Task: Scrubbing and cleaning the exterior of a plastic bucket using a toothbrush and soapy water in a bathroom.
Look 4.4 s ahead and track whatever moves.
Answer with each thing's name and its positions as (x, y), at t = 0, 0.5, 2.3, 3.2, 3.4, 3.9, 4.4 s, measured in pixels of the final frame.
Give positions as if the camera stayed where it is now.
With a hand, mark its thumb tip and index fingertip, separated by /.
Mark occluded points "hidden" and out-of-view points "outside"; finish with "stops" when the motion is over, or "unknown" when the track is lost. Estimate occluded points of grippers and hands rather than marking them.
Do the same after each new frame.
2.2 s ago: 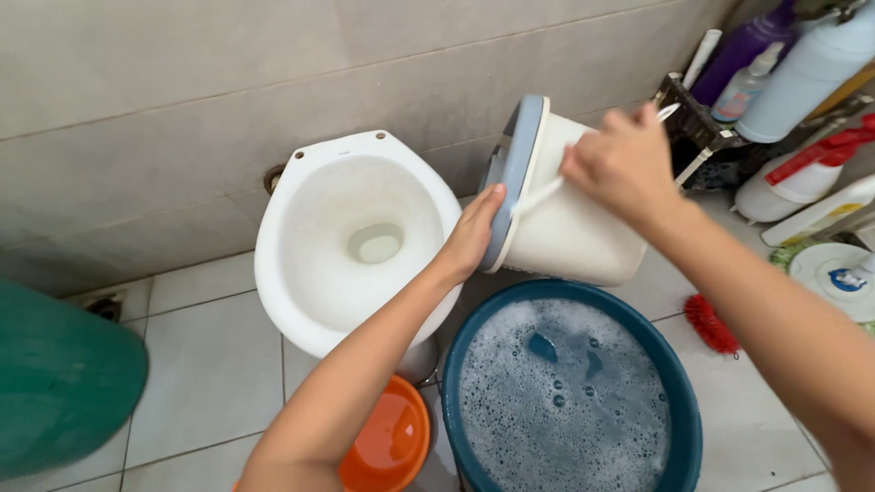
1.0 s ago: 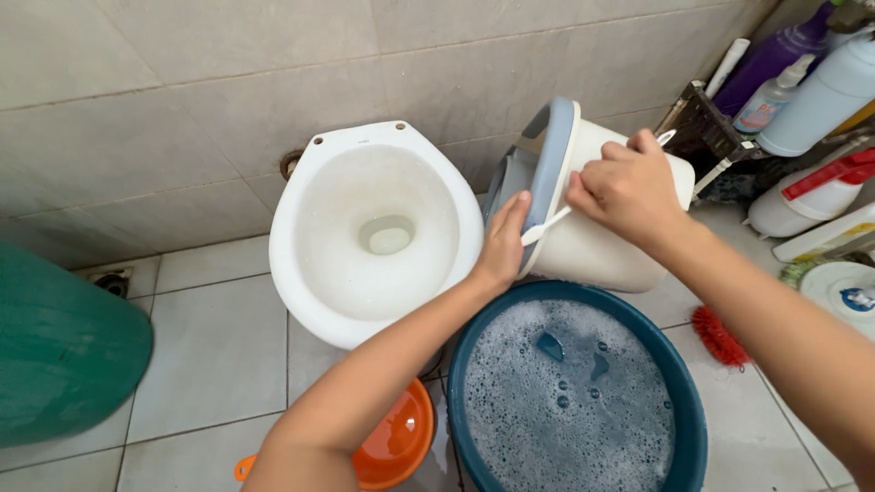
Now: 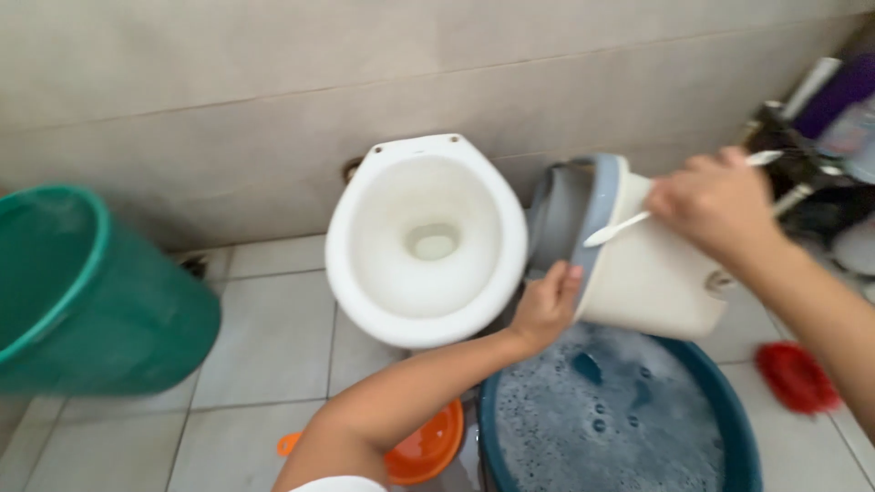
white and blue toothbrush: (667, 208) (587, 125) (509, 123) (641, 426) (708, 293) (677, 211) (654, 248)
left hand: (578, 271)/(570, 282) (563, 262)/(564, 276) outside (598, 201)/(608, 207) (597, 193)/(620, 199) (572, 193)/(630, 205) (586, 182)/(628, 212)
right hand: (665, 180)/(694, 199) (578, 138)/(600, 160) (501, 143)/(511, 144) (648, 415)/(641, 451) (714, 290)/(713, 306) (656, 209)/(677, 220) (641, 234)/(667, 250)

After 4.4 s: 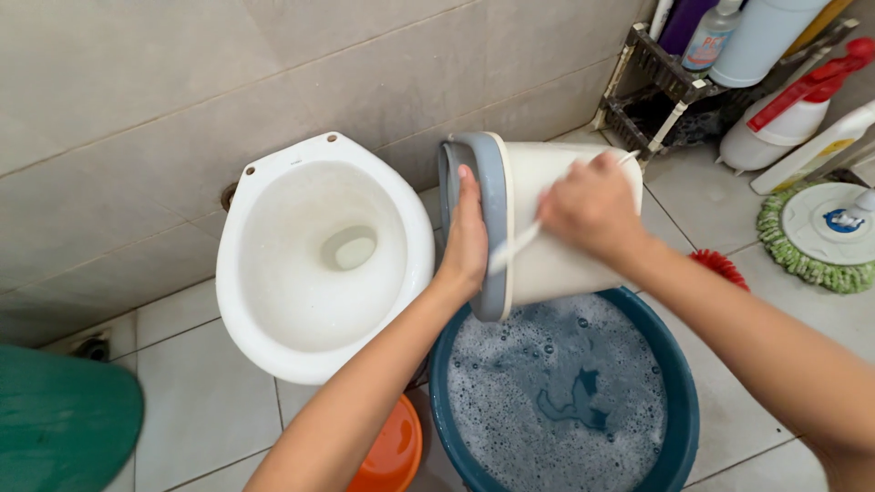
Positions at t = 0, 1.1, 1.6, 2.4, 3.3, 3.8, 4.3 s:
cream mop bucket with grey rim: (536, 225) (561, 213) stops
white and blue toothbrush: (550, 221) (562, 338) (565, 357) (612, 218) (657, 244) (704, 220) (708, 233)
left hand: (462, 171)/(517, 189) (533, 163)/(528, 158) (504, 196)/(505, 176) (507, 189)/(508, 195) (512, 188)/(513, 200) (511, 188)/(512, 197) (509, 195)/(507, 198)
right hand: (534, 209)/(561, 220) (554, 318)/(587, 330) (570, 353)/(590, 355) (622, 189)/(635, 214) (668, 218)/(678, 253) (735, 202)/(734, 248) (729, 210)/(731, 252)

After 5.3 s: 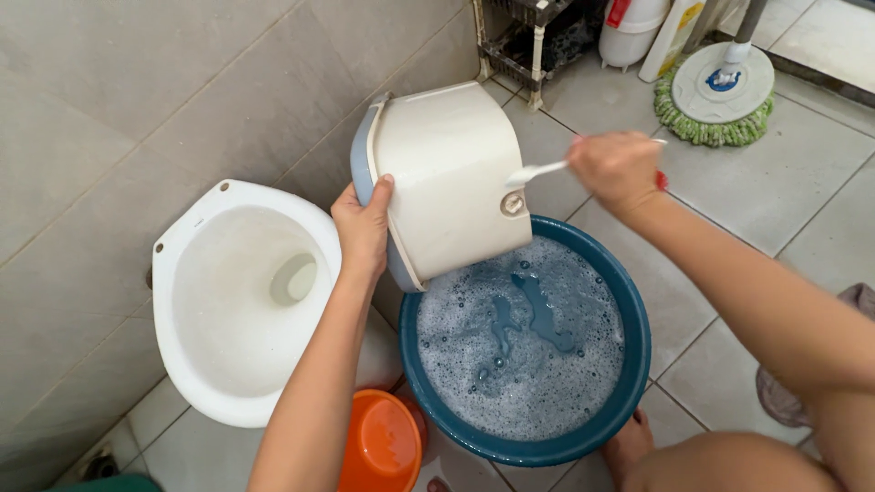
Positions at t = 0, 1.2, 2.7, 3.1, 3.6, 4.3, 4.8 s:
cream mop bucket with grey rim: (443, 182) (434, 119) (455, 122) (452, 122) (454, 119) stops
white and blue toothbrush: (569, 164) (508, 151) (517, 147) (450, 162) (410, 171) (468, 229) (400, 161)
left hand: (386, 176)/(390, 179) (356, 116)/(351, 110) (368, 202)/(355, 183) (369, 204)/(355, 180) (371, 201)/(359, 180) (354, 143)/(370, 159) (341, 146)/(367, 166)
right hand: (575, 139)/(593, 162) (509, 152)/(509, 168) (522, 168)/(520, 167) (452, 165)/(461, 169) (417, 169)/(429, 173) (475, 225)/(490, 250) (402, 159)/(419, 164)

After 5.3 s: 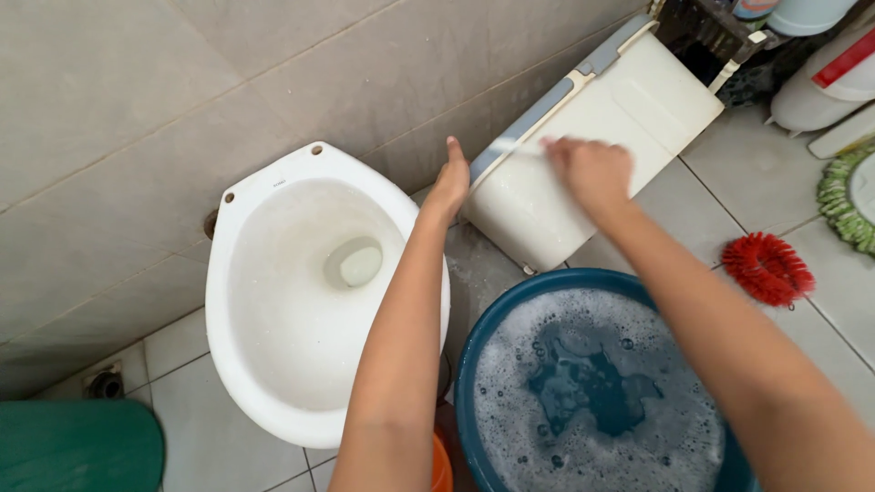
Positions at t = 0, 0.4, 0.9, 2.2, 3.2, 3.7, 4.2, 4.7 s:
white and blue toothbrush: (536, 148) (594, 119) (565, 131) (608, 109) (579, 284) (508, 185) (563, 133) (653, 166)
left hand: (451, 139)/(468, 165) (463, 150)/(465, 159) (479, 168)/(474, 170) (479, 168)/(474, 168) (469, 147)/(477, 162) (452, 141)/(482, 169) (451, 142)/(474, 168) (525, 215)/(527, 192)
right hand: (545, 149)/(550, 154) (603, 106)/(609, 140) (573, 137)/(584, 144) (606, 115)/(620, 137) (589, 280)/(595, 313) (517, 192)/(537, 201) (562, 142)/(580, 161) (666, 166)/(671, 193)

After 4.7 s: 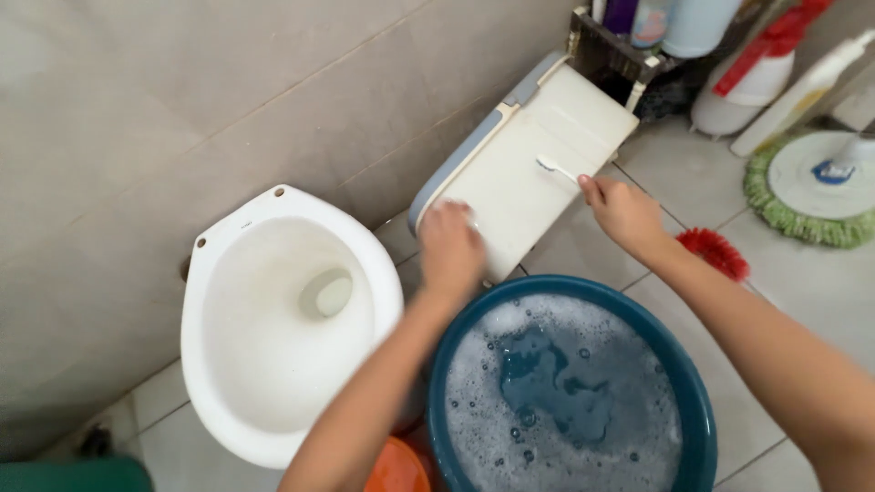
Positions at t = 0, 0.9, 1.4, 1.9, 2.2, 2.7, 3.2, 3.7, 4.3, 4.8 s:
cream mop bucket with grey rim: (526, 164) (544, 166) (536, 166) (534, 168) (536, 165) (533, 168) (531, 161) (556, 156) (556, 156) (542, 160)
white and blue toothbrush: (574, 179) (576, 141) (505, 181) (588, 117) (599, 138) (562, 224) (614, 179) (654, 168) (615, 192) (571, 183)
left hand: (467, 233)/(467, 212) (465, 132)/(473, 130) (458, 171)/(450, 150) (465, 170)/(460, 149) (462, 172)/(460, 148) (455, 173)/(454, 141) (454, 167)/(455, 138) (530, 275)/(533, 278) (512, 313)/(520, 299) (461, 168)/(449, 147)
right hand: (583, 178)/(595, 201) (563, 162)/(563, 167) (516, 172)/(525, 181) (581, 141)/(580, 146) (594, 170)/(586, 162) (597, 228)/(587, 210) (617, 197)/(628, 205) (662, 171)/(661, 201) (625, 194)/(625, 217) (567, 191)/(573, 201)

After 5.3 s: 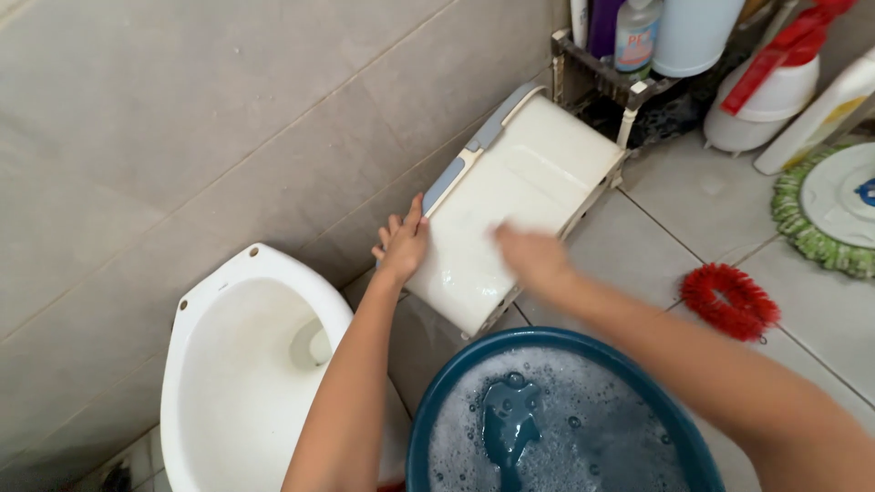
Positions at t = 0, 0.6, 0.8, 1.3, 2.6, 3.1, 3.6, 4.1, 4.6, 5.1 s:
cream mop bucket with grey rim: (503, 208) (502, 218) (491, 222) (491, 223) (471, 241) (472, 238) (475, 234) stops
white and blue toothbrush: (492, 232) (489, 261) (582, 195) (528, 278) (574, 338) (559, 287) (599, 218) (592, 181) (549, 206) (576, 260)
left hand: (426, 221)/(419, 198) (417, 224)/(417, 198) (411, 222)/(412, 198) (405, 221)/(410, 198) (385, 227)/(391, 201) (453, 200)/(441, 173) (465, 197)/(455, 177) stops
right hand: (500, 239)/(507, 239) (494, 265)/(509, 260) (576, 212)/(595, 222) (534, 291)/(554, 300) (585, 353)/(594, 346) (569, 293)/(578, 298) (593, 211)/(615, 237) (580, 183)/(599, 202) (555, 189)/(574, 210) (597, 223)/(616, 243)

